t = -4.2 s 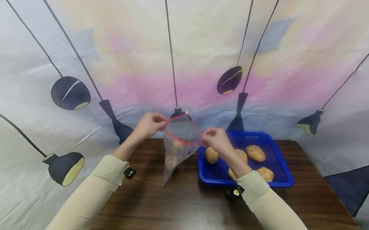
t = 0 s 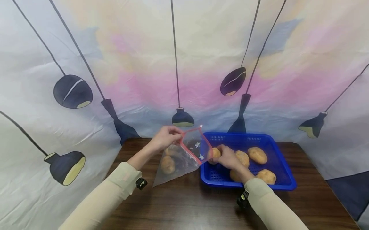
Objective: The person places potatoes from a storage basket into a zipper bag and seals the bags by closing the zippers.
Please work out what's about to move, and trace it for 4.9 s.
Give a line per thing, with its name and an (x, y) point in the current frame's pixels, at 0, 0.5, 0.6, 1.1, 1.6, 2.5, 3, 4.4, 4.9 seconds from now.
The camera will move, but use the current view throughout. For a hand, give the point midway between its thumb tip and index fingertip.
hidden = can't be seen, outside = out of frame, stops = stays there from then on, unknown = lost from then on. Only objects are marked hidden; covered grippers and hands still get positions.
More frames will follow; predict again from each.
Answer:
small round potato: (215, 154) (218, 150) (220, 148) (220, 141) (202, 143) (180, 162) stops
right hand: (210, 154) (213, 150) (215, 147) (215, 140) (199, 142) (199, 142) (219, 150) (235, 173) (235, 174)

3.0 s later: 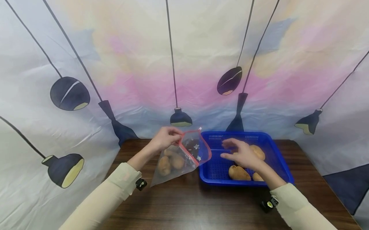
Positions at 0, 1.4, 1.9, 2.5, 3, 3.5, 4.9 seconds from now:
plump yellow potato: (239, 174) (238, 173) (237, 173) (235, 167) (218, 150) (204, 144) (188, 161)
right hand: (217, 149) (233, 171) (233, 173) (230, 165) (214, 149) (201, 143) (211, 138)

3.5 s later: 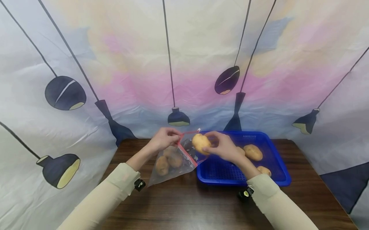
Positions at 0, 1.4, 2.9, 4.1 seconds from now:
plump yellow potato: (202, 144) (184, 162) stops
oval yellow potato: (239, 152) (239, 152) (234, 154) (199, 143)
right hand: (198, 143) (209, 138) (228, 152) (194, 141)

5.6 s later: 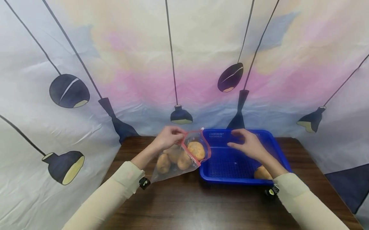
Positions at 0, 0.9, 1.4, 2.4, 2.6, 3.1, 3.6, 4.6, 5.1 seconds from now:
oblong potato: hidden (255, 150) (254, 149) (253, 154) (253, 155) (253, 155) (252, 155) (237, 149) (213, 142)
right hand: (226, 138) (250, 144) (248, 146) (248, 154) (248, 155) (248, 156) (247, 155) (231, 147) (207, 142)

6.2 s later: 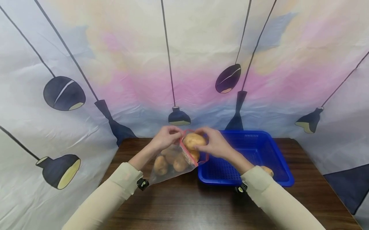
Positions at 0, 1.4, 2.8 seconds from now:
right hand: (189, 140) (201, 138) (201, 153)

